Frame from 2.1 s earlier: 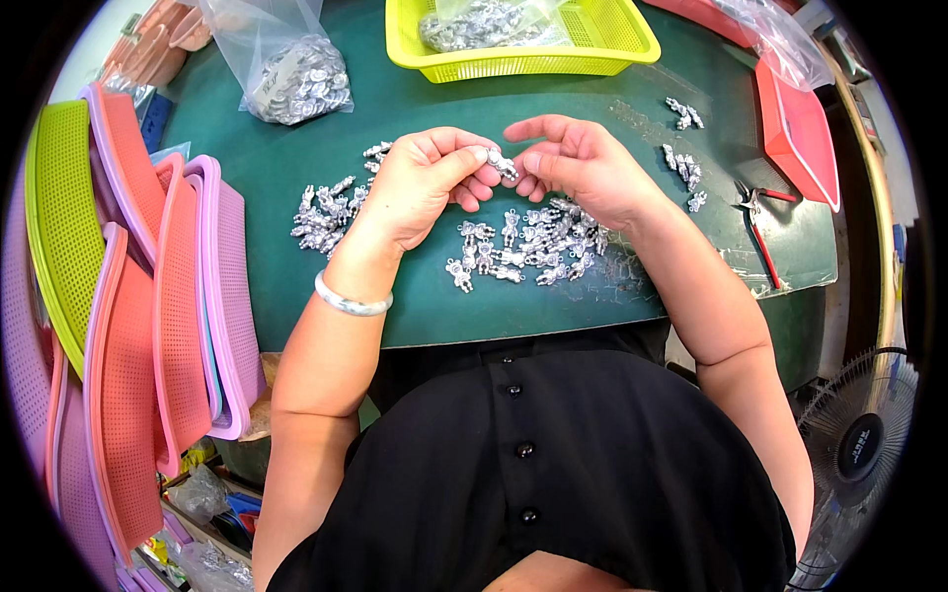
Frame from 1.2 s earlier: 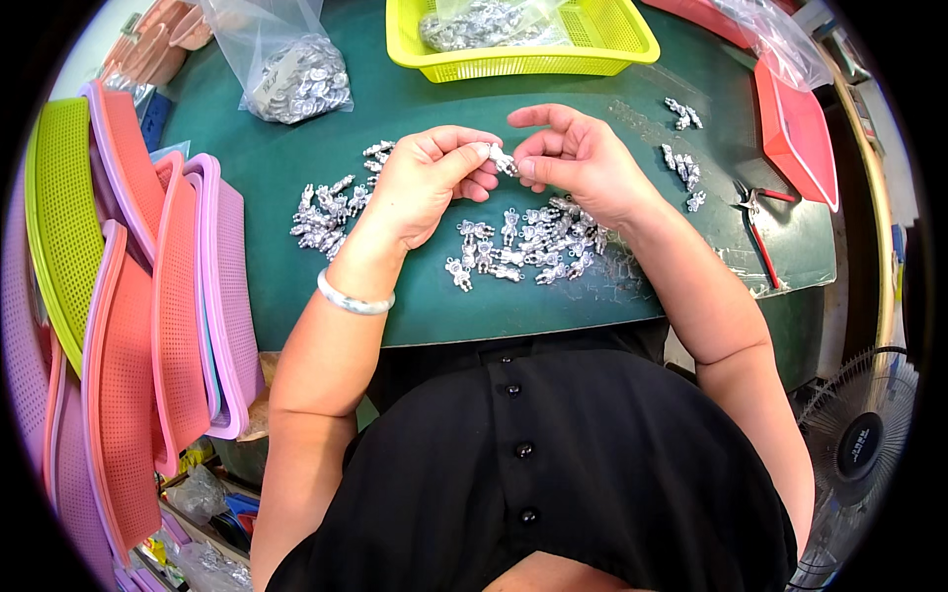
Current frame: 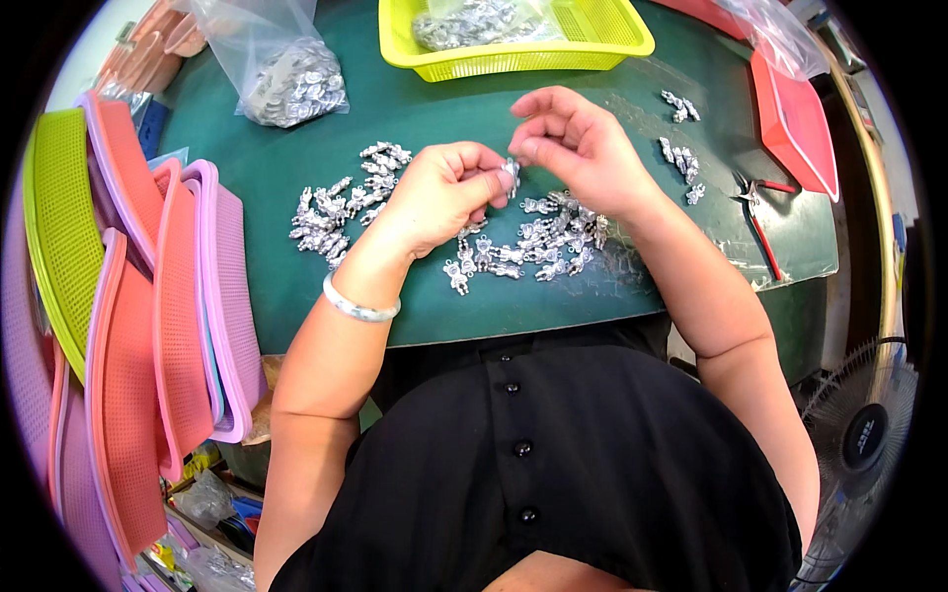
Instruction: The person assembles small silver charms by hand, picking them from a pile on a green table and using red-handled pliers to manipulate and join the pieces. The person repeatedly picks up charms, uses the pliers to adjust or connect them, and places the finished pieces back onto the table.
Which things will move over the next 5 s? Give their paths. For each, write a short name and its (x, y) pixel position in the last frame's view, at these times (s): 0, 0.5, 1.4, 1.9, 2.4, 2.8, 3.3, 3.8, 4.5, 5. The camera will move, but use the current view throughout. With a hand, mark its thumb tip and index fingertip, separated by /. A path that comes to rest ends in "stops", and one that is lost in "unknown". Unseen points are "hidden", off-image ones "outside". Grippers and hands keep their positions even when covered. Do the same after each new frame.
small silver charm: (511, 176) (499, 149) (503, 150) (498, 151) (498, 152) (497, 152) (498, 147) (497, 154) (503, 161) (543, 142)
left hand: (510, 176)/(512, 175) (490, 145)/(494, 148) (488, 144)/(499, 149) (481, 138)/(499, 138) (480, 139)/(498, 137) (478, 140)/(498, 140) (479, 140)/(499, 133) (483, 146)/(501, 128) (489, 153)/(506, 137) (485, 151)/(497, 137)
right hand: (527, 146)/(517, 118) (520, 158)/(505, 128) (521, 157)/(505, 132) (520, 158)/(512, 118) (521, 159)/(512, 116) (522, 158)/(512, 116) (521, 159)/(515, 114) (518, 169)/(505, 119) (522, 162)/(507, 123) (558, 143)/(548, 108)

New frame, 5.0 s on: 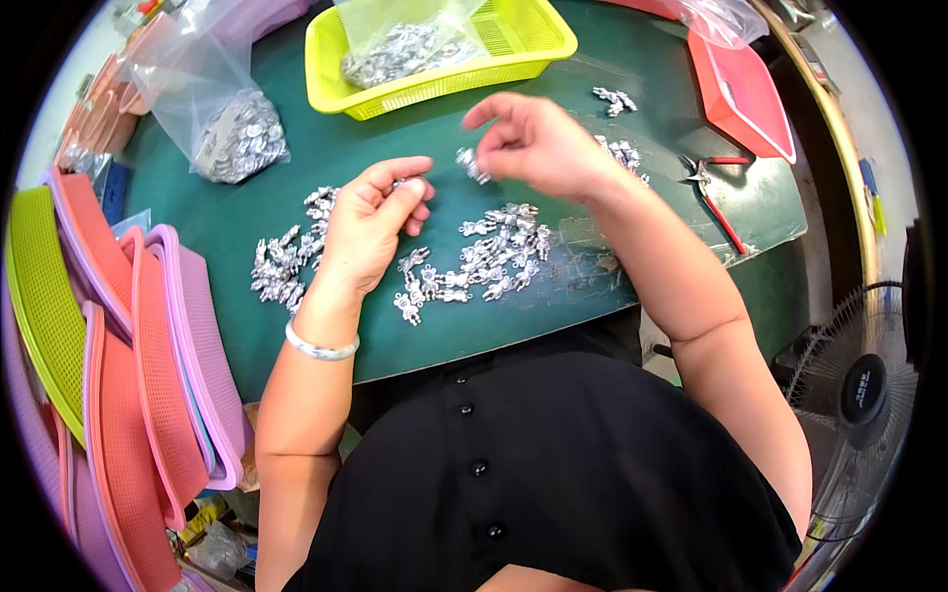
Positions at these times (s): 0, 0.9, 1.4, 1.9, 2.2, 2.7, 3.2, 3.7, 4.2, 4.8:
small silver charm: (472, 164) (591, 102) stops
small silver charm: hidden (515, 212) (461, 202) (451, 201) (453, 200) (449, 193) (440, 184) (450, 172) (446, 182) (447, 190)
left hand: (418, 182)/(430, 165) (426, 189)/(441, 178) (438, 196)/(454, 194) (445, 212)/(455, 205) (446, 211)/(457, 206) (442, 201)/(454, 197) (430, 192)/(450, 190) (436, 188)/(452, 189) (437, 187)/(452, 214) (437, 190)/(451, 217)
right hand: (490, 161)/(478, 127) (538, 226)/(518, 196) (490, 190)/(472, 158) (467, 184)/(436, 150) (467, 187)/(436, 155) (469, 176)/(440, 138) (469, 175)/(437, 126) (466, 171)/(440, 131) (459, 165)/(433, 139) (458, 174)/(441, 156)

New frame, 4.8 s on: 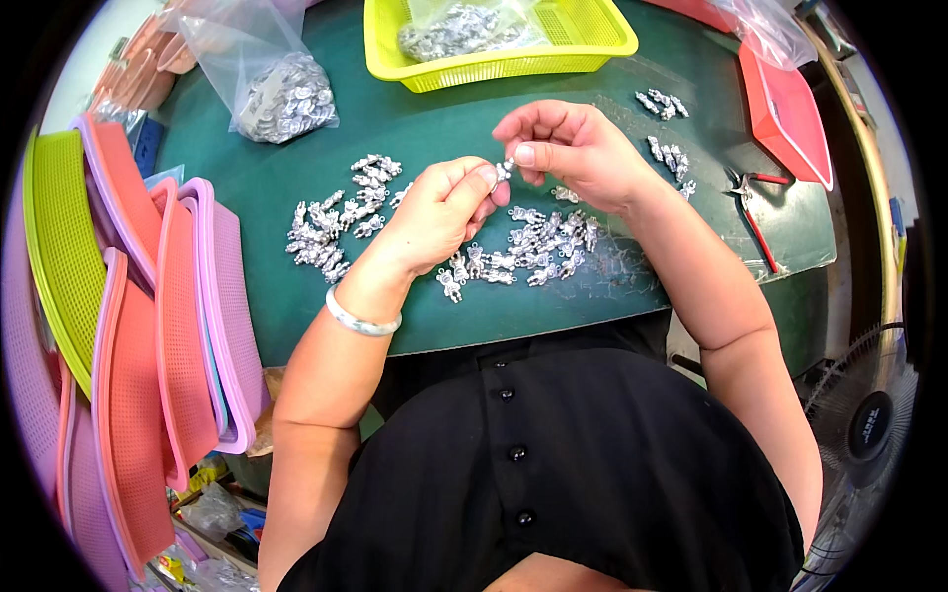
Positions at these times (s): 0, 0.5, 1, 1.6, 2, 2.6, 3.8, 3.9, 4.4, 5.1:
small silver charm: (504, 170) (505, 165) (504, 164) (513, 176) (535, 137) (526, 144) (556, 144) (556, 146) (552, 155) hidden
left hand: (494, 169)/(504, 198) (490, 165)/(503, 195) (487, 161)/(502, 193) (499, 181)/(486, 194) (484, 158)/(483, 177) (481, 155)/(499, 168) (476, 163)/(510, 152) (478, 164)/(510, 153) (491, 167)/(501, 169) (480, 152)/(491, 159)
right hand: (517, 156)/(500, 136) (515, 166)/(497, 162) (518, 165)/(502, 154) (519, 180)/(523, 172) (540, 139)/(536, 157) (536, 152)/(510, 140) (531, 164)/(516, 145) (528, 167)/(513, 148) (516, 179)/(514, 159) (514, 169)/(510, 170)

